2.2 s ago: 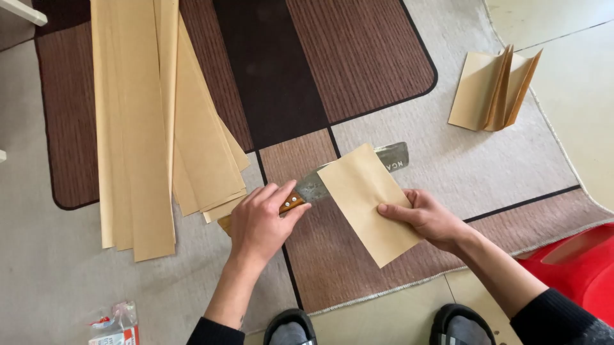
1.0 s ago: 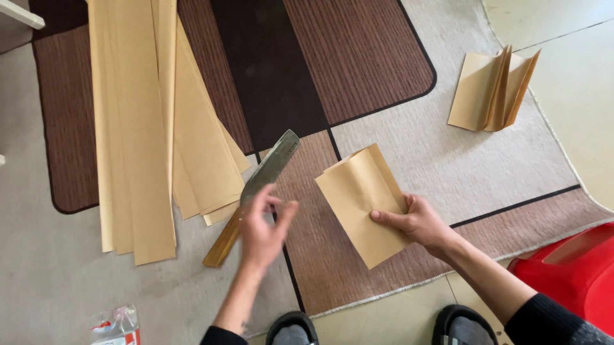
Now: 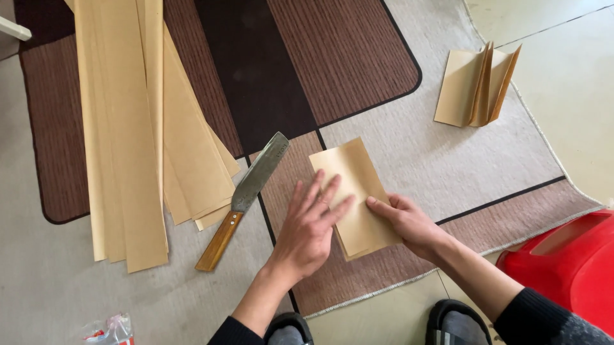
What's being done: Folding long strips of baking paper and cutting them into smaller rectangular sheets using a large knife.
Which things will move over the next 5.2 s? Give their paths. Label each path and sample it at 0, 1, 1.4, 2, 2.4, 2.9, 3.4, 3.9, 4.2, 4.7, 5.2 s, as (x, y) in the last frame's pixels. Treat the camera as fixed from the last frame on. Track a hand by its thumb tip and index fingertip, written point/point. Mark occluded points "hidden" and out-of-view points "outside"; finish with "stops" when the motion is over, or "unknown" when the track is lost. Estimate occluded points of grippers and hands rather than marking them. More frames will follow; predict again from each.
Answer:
small rectangular baking paper sheets: (355, 198) (440, 108) (461, 95) hidden hidden hidden hidden hidden hidden hidden hidden
long baking paper strip: (154, 96) (154, 96) (154, 96) (154, 96) (154, 96) (144, 94) (226, 111) (310, 97) (291, 134) (280, 172) (301, 178)
left hand: (325, 219)/(355, 199) (314, 220)/(314, 211) (270, 217)/(271, 207) (172, 228)/(140, 215) (111, 238)/(109, 234) (165, 222)/(155, 231) (291, 186)/(291, 186) (256, 167)/(230, 148) (188, 129)/(200, 132) (141, 160)/(170, 142) (178, 177)/(181, 168)
right hand: (369, 196)/(367, 208) (455, 134)/(455, 135) (441, 138)/(461, 125) (369, 181)/(365, 177) (371, 187)/(367, 185) (372, 190)/(368, 190) (329, 202)/(320, 177) (393, 159)/(373, 165) (405, 178)/(385, 184) (433, 191)/(430, 195) (449, 170)/(451, 171)

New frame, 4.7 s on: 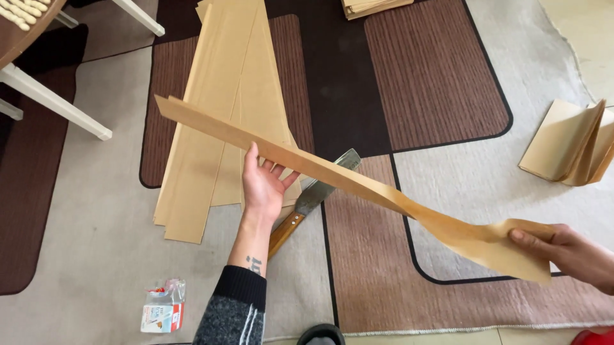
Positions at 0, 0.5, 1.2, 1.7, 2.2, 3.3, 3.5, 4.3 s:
long baking paper strip: (355, 184) (373, 194) (400, 211) (384, 207) (400, 192) (468, 219) (465, 238) (466, 243)
left hand: (252, 149)/(271, 140) (271, 169)/(273, 163) (329, 194)/(319, 190) (326, 174)/(312, 174) (389, 156)/(377, 130) (443, 213)/(472, 183) (450, 248)/(487, 225) (490, 270)/(498, 246)
right hand: (512, 235)/(507, 241) (534, 217)/(537, 220) (416, 234)/(417, 227) (381, 228)/(381, 204) (374, 241)/(371, 216) (455, 252)/(467, 235) (461, 259)/(478, 215) (581, 269)/(563, 269)

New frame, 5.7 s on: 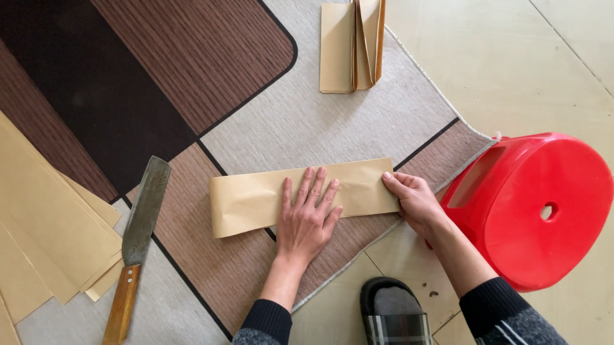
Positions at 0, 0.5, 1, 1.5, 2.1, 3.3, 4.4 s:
long baking paper strip: (305, 196) (322, 180) (322, 171) (326, 171) (332, 172) (334, 175) (326, 216)
left hand: (341, 208)/(337, 181) (321, 202)/(316, 177) (250, 204)/(240, 178) (244, 204)/(241, 183) (245, 197)/(239, 174) (248, 218)/(245, 179) (237, 212)/(210, 163)
right hand: (386, 174)/(380, 181) (402, 155)/(399, 162) (400, 144)/(396, 148) (404, 146)/(400, 148) (407, 146)/(403, 149) (409, 149)/(409, 149) (293, 198)/(298, 192)

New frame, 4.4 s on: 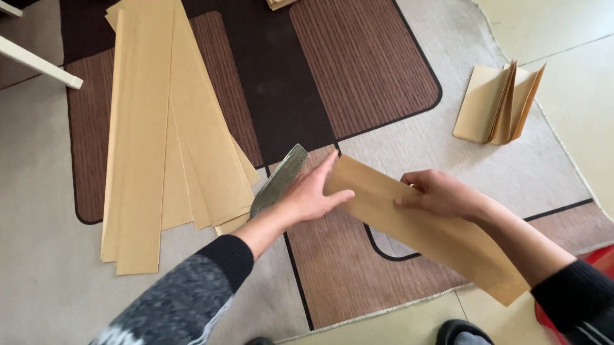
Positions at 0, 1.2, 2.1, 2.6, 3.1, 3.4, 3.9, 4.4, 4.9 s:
large knife with wooden handle: (269, 195) (264, 205) (277, 186) (299, 179) (298, 175) (286, 185) (296, 184) (236, 173) (223, 197)
long baking paper strip: (427, 227) (417, 227) (439, 218) (398, 226) (392, 226) (410, 228) (393, 235) (416, 240) (420, 210)
left hand: (351, 196)/(337, 152) (265, 225)/(250, 212) (277, 207)/(264, 190) (297, 200)/(283, 179) (295, 196)/(281, 174) (283, 206)/(269, 183) (294, 204)/(281, 182) (238, 194)/(223, 173) (226, 211)/(206, 196)
right hand: (400, 201)/(402, 199) (396, 195)/(399, 202) (420, 179)/(421, 186) (381, 199)/(391, 206) (376, 204)/(387, 212) (389, 201)/(400, 207) (377, 211)/(387, 217) (396, 214)/(407, 219) (395, 189)/(400, 175)

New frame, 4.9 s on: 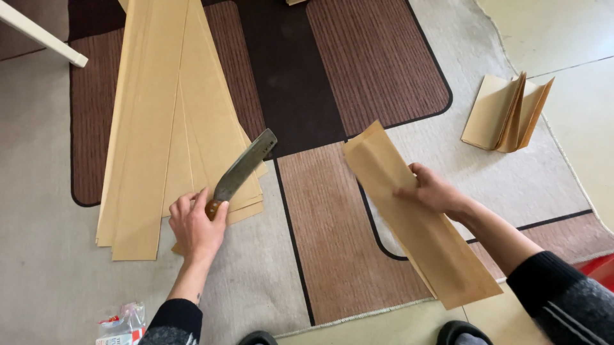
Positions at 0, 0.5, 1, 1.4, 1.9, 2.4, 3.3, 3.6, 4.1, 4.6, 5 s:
large knife with wooden handle: (225, 192) (224, 167) stops
long baking paper strip: (420, 216) (404, 210) (341, 190) (360, 32) (333, 161) (343, 177) (348, 185) (343, 185) (347, 184) stops
half-length baking paper strip: hidden hidden (397, 190) (429, 166) stops
left hand: (228, 205)/(210, 190) (282, 199)/(268, 178) (316, 161)/(314, 176) (324, 89)/(330, 64) (339, 188)/(353, 165) (313, 177)/(291, 171) (342, 199)/(352, 168) (358, 205)/(351, 173) (317, 187)/(315, 162) (316, 188)/(314, 165) (312, 180)/(314, 167)
right hand: (397, 193)/(402, 181) (397, 162)/(399, 161) (387, 153)/(390, 158) (457, 109)/(449, 111) (407, 170)/(404, 177) (418, 189)/(412, 196) (384, 184)/(380, 191) (377, 175)/(378, 192) (380, 182)/(381, 195) (383, 186)/(381, 196) (384, 181)/(385, 194)

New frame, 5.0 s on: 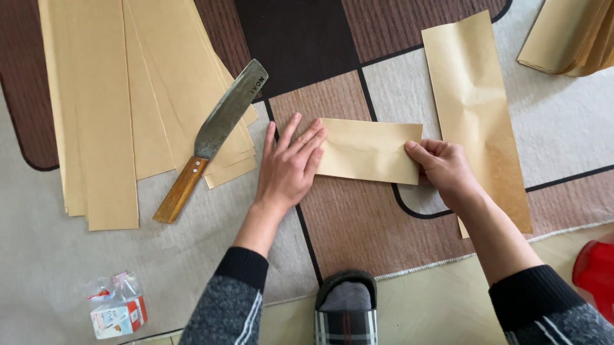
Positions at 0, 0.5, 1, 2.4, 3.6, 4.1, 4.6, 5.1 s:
large knife with wooden handle: (209, 142) (209, 142) (209, 142) (209, 142) (209, 142) (223, 146) (296, 129) (295, 128)
long baking paper strip: (367, 150) (369, 150) (369, 156) (378, 140) (389, 134) (421, 120) (448, 110) (452, 111)
left hand: (324, 149)/(326, 129) (327, 127)/(333, 109) (326, 154)/(333, 124) (330, 119)/(328, 118) (242, 130)/(236, 126) (227, 170)/(210, 158) (281, 157)/(269, 134) (279, 159)/(269, 133)
right hand: (410, 143)/(410, 157) (411, 142)/(412, 159) (411, 149)/(411, 165) (421, 144)/(414, 155) (398, 152)/(404, 153) (431, 131)/(425, 135) (459, 125)/(449, 127) (468, 126)/(457, 125)

